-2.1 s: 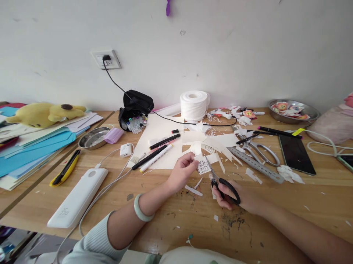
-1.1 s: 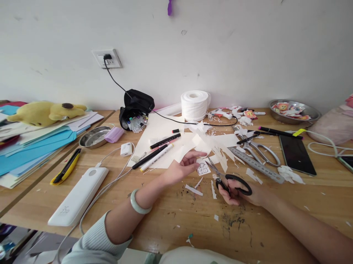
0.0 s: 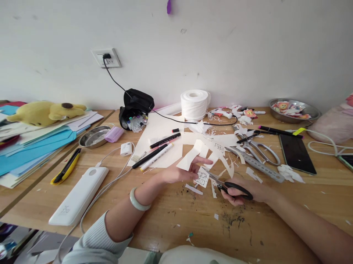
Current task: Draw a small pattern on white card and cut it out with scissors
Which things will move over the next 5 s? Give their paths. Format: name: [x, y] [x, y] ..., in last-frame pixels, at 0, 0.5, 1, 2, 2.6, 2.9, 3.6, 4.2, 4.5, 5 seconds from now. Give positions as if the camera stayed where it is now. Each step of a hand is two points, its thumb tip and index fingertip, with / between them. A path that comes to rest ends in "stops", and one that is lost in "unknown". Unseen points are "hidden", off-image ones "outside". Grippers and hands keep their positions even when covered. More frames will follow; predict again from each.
black-handled scissors: [223, 186] [222, 186] [221, 185] [230, 172] [225, 174] [224, 170] [223, 169] [220, 172] [219, 176] [217, 177]
small patterned card piece: [202, 177] [201, 179] [201, 180] [191, 183] stops
small patterned card piece: [219, 148] [222, 150] [222, 148] [209, 145] [208, 154] [212, 152] [208, 155] [194, 146] [190, 143] [197, 153]
cut-up white card sheet: [210, 142] [210, 143] [210, 142] [213, 140] [213, 144] [215, 144] [216, 145] [209, 143] [210, 143] [218, 152]
angular white card offcut: [189, 158] [194, 165] [195, 165] [186, 149] [189, 164] [186, 170] [162, 156] [163, 161] stops
left hand: [201, 179]/[212, 164] [198, 182]/[209, 168] [199, 183]/[210, 167] [194, 159]/[197, 156] [186, 158]/[188, 152] [191, 153]/[192, 139] [194, 153]/[195, 153] [198, 152]/[196, 145] [191, 148]/[189, 143] [201, 157]/[199, 144]
right hand: [223, 192]/[233, 200] [221, 189]/[233, 200] [221, 187]/[231, 198] [229, 182]/[230, 187] [225, 169]/[226, 192] [226, 167]/[225, 188] [224, 166]/[222, 186] [220, 170]/[221, 189] [219, 175]/[220, 193] [219, 178]/[218, 196]

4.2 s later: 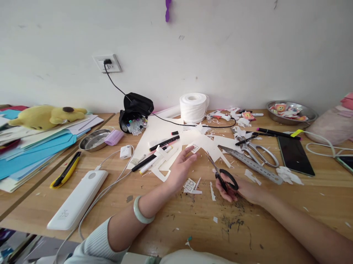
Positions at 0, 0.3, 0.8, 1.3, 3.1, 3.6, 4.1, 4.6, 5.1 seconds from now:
black-handled scissors: [219, 175] [217, 178] [216, 180] [216, 180] [219, 185] [219, 183] [217, 182] [219, 175] [230, 160]
small patterned card piece: [192, 149] [189, 146] [196, 156] [201, 161] [198, 172] [197, 172] [196, 173] [171, 147] [190, 151]
cut-up white card sheet: [207, 145] [208, 145] [216, 154] [221, 157] [221, 160] [221, 158] [222, 156] [206, 143] [206, 158]
left hand: [196, 155]/[195, 147] [190, 151]/[188, 146] [200, 160]/[198, 146] [206, 166]/[205, 151] [198, 179]/[209, 164] [197, 179]/[208, 164] [194, 175]/[203, 155] [173, 151]/[165, 132] [191, 155]/[188, 149]
right hand: [219, 172]/[220, 191] [217, 178]/[219, 195] [217, 180]/[217, 199] [219, 181]/[216, 198] [222, 189]/[229, 202] [221, 183]/[230, 196] [219, 183]/[227, 194] [219, 175]/[225, 193] [232, 151]/[224, 162]

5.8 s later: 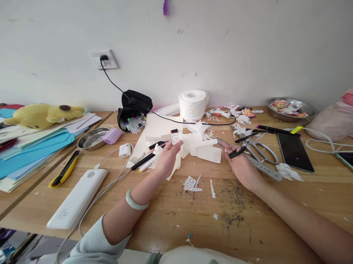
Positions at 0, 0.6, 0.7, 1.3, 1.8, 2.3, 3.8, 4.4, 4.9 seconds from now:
black-handled scissors: [235, 153] [221, 170] [218, 176] [216, 181] stops
small patterned card piece: [176, 139] [196, 155] [197, 158] [202, 168] [201, 170] [200, 169] [198, 165] stops
left hand: [182, 141]/[184, 139] [202, 161]/[199, 165] [203, 162]/[200, 167] [211, 171]/[207, 180] [211, 171]/[206, 183] [210, 170]/[203, 185] [205, 169]/[199, 182] [204, 170]/[197, 184] [202, 169]/[196, 180]
right hand: [236, 146]/[227, 150] [226, 172]/[221, 189] [227, 177]/[219, 193] [219, 187]/[217, 196] [218, 187]/[220, 198] [221, 184]/[221, 197] [219, 180]/[223, 195] [222, 183]/[223, 195] [220, 184]/[224, 195]

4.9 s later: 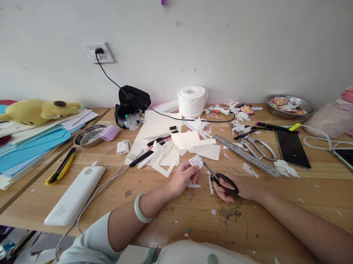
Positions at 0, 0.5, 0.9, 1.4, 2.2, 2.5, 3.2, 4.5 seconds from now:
left hand: [200, 166]/[195, 176] [197, 164]/[193, 174] [195, 161]/[194, 173] [200, 164]/[196, 178] [197, 159]/[196, 174] stops

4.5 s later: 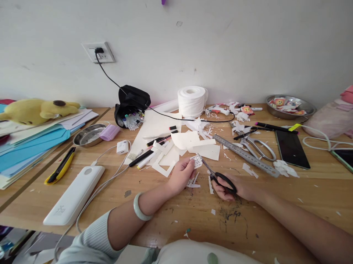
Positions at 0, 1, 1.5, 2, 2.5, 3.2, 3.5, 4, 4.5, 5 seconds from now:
left hand: [196, 159]/[192, 171] [201, 162]/[196, 178] [200, 162]/[198, 177] [198, 164]/[193, 177] [194, 163]/[191, 175] [197, 163]/[193, 180] [196, 163]/[192, 181] [196, 163]/[192, 181] [192, 159]/[191, 172] [205, 165]/[198, 178]

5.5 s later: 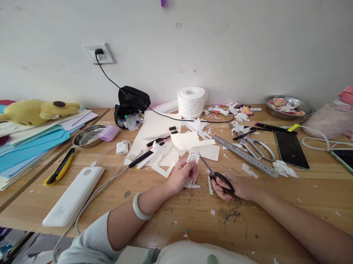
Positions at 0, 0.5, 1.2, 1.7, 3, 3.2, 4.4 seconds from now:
left hand: [197, 161]/[193, 175] [197, 163]/[190, 178] [194, 163]/[189, 178] [194, 164]/[188, 178] stops

